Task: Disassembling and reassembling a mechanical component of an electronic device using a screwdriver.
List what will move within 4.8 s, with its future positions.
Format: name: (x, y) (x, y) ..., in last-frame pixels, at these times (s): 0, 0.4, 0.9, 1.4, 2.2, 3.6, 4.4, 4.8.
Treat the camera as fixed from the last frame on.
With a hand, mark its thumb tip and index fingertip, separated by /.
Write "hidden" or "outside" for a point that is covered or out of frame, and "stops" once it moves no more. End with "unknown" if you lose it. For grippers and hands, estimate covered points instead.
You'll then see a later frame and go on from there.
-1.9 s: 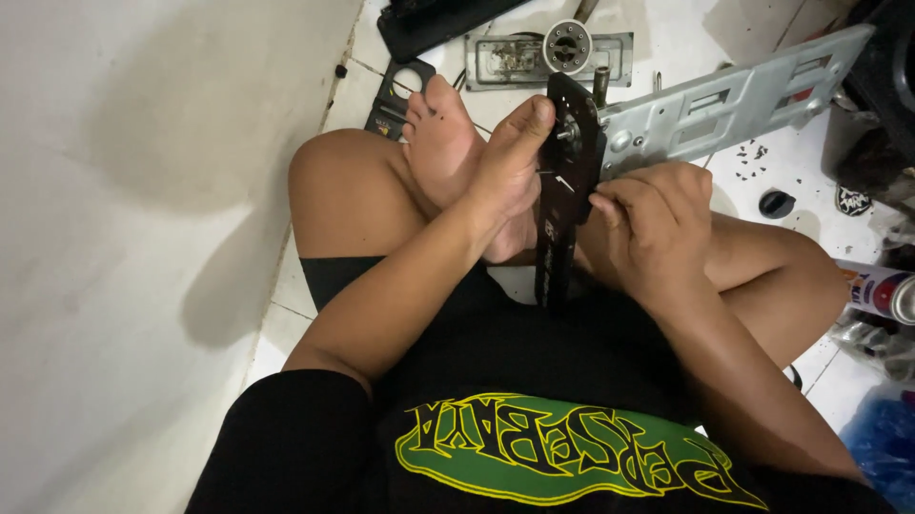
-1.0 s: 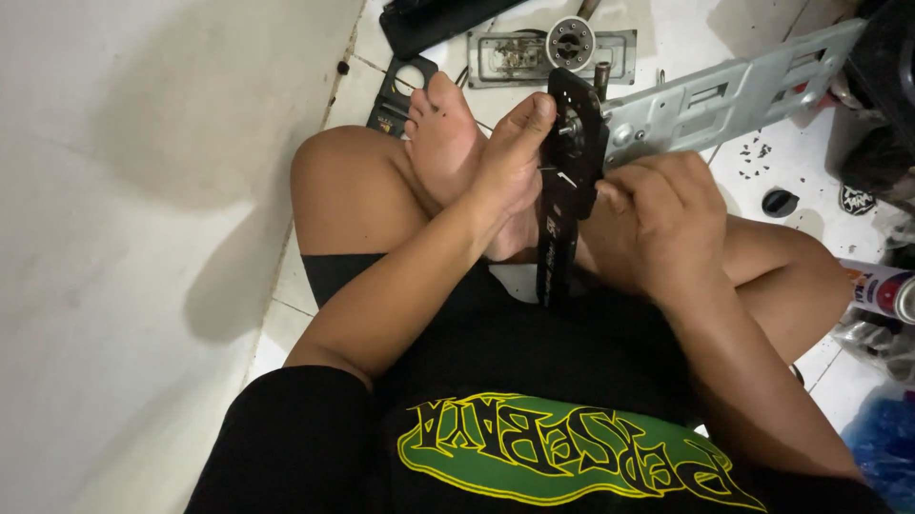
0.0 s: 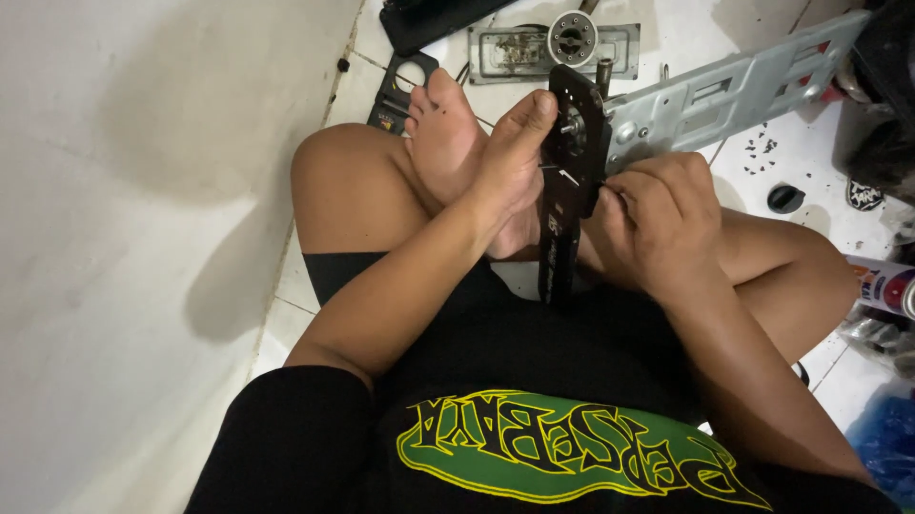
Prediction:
black panel with attached silver metal plate: (646, 124) (645, 127) (647, 128) (642, 126) (633, 134) (599, 146) (597, 142) (640, 137)
right hand: (607, 186)/(613, 178) (606, 200)/(613, 188) (603, 191)/(606, 180) (601, 183)/(603, 180) (624, 175)/(631, 156) (623, 144)/(626, 129) (611, 137)/(620, 116) (727, 119)/(748, 82)

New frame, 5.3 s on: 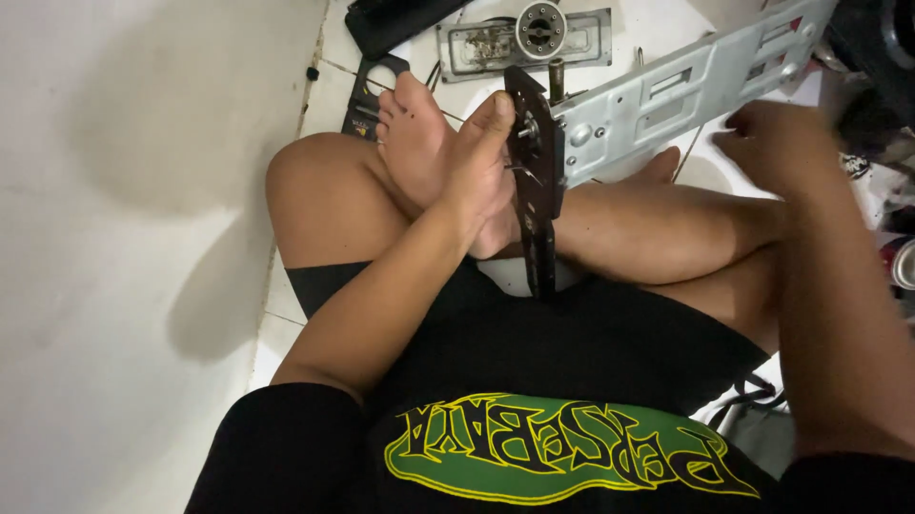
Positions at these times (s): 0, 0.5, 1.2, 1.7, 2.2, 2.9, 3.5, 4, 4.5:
black-handled screwdriver: (639, 59) (663, 97) (752, 237) (651, 199) (636, 198) (609, 198) (598, 206) (595, 217) (595, 214)
left hand: (500, 103)/(524, 113) (494, 105)/(508, 127) (494, 106)/(518, 112) (495, 109)/(519, 114) (497, 108)/(519, 116) (495, 112)/(519, 122) (497, 110)/(520, 124) (498, 117)/(517, 132) (503, 117)/(516, 132)
right hand: (728, 139)/(735, 124) (644, 139)/(648, 115) (770, 269)/(842, 246) (676, 224)/(742, 203) (669, 222)/(730, 199) (653, 223)/(690, 214) (637, 230)/(669, 213) (636, 269)/(677, 203) (651, 257)/(706, 229)

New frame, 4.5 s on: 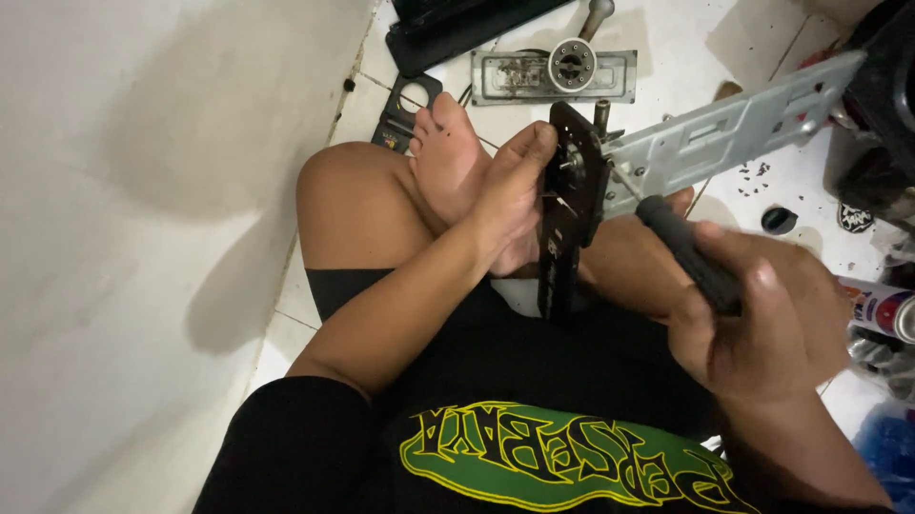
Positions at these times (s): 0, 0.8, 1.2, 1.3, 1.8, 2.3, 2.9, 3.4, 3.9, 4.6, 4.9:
black panel with attached silver metal plate: (646, 158) (647, 162) (644, 159) (642, 160) (640, 159) (639, 159) (638, 161) (672, 122) (659, 111) (653, 116) (651, 121)
black-handled screwdriver: (668, 228) (683, 220) (668, 223) (676, 221) (669, 219) (732, 227) (868, 119) (799, 134) (775, 122) (770, 108) (771, 120)
left hand: (546, 135)/(556, 150) (547, 134)/(558, 151) (544, 134)/(551, 150) (544, 135)/(555, 147) (544, 133)/(562, 145) (541, 134)/(559, 143) (540, 132)/(561, 140) (559, 88)/(591, 78) (593, 64)/(602, 25) (638, 92)/(605, 105) (646, 97)/(604, 106)
right hand: (687, 280)/(753, 256) (679, 251)/(724, 233) (679, 242)/(709, 220) (681, 242)/(725, 208) (670, 241)/(722, 206) (741, 293)/(817, 241) (713, 165)/(714, 93) (773, 181)/(790, 56) (761, 157)/(758, 53) (761, 136)/(744, 50) (751, 155)/(744, 65)

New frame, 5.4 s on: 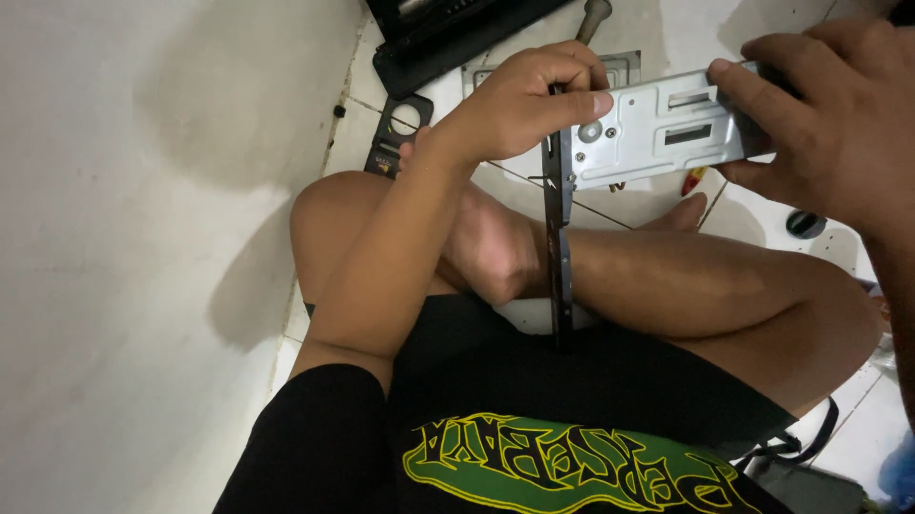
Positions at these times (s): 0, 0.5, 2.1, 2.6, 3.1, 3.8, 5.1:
black-handled screwdriver: (755, 124) (752, 127) hidden hidden hidden (860, 189) (865, 185)
right hand: (742, 149)/(724, 64) (732, 157)/(726, 69) (772, 185)/(773, 173) (799, 143)/(820, 125) (789, 144)/(814, 112) (874, 167)/(876, 148) (845, 174)/(859, 162)

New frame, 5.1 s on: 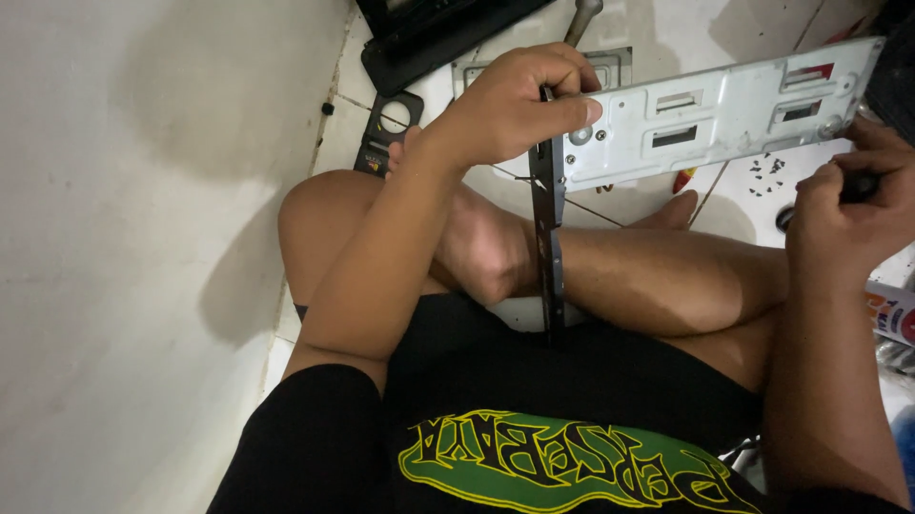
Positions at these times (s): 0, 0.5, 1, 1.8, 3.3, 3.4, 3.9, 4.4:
black-handled screwdriver: (855, 187) (867, 188) (876, 185) (705, 256) (892, 167) (892, 168) (776, 204) (646, 245)
left hand: (589, 115)/(550, 125) (607, 106)/(561, 124) (597, 109)/(569, 126) (599, 109)/(576, 127) (619, 113)/(601, 114) (617, 114)/(628, 95) stops
right hand: (836, 177)/(848, 164) (848, 175)/(854, 165) (853, 174)/(859, 162) (671, 237)/(678, 222) (864, 160)/(864, 136) (864, 161)/(861, 144) (869, 180)/(873, 160) (614, 236)/(618, 222)

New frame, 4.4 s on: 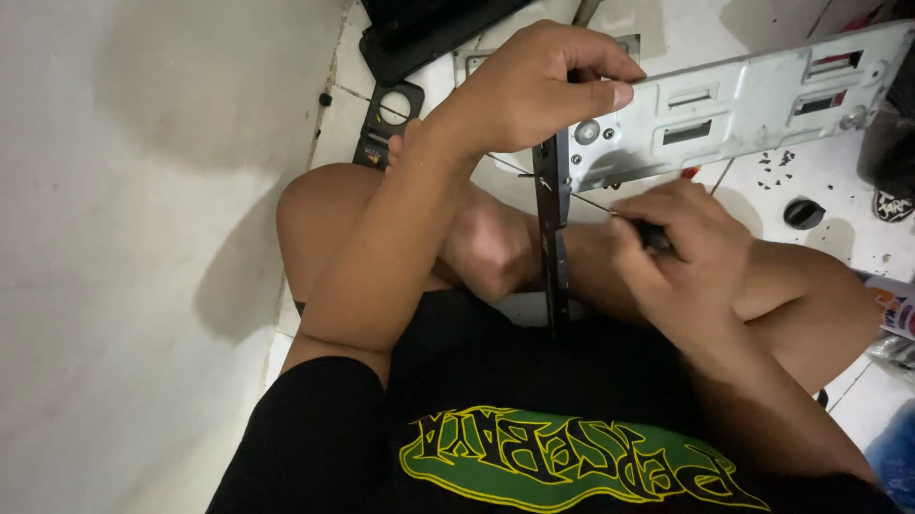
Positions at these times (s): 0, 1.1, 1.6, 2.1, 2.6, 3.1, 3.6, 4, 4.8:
black-handled screwdriver: (652, 236) (617, 203) (592, 214) (590, 213) (592, 212) (602, 202) (602, 189) (716, 213) (636, 229)
right hand: (619, 227)/(624, 212) (579, 200)/(582, 188) (572, 201)/(569, 185) (574, 198)/(571, 185) (578, 201)/(574, 186) (581, 195)/(580, 181) (578, 190)/(580, 172) (729, 220)/(746, 153) (655, 256)/(680, 242)

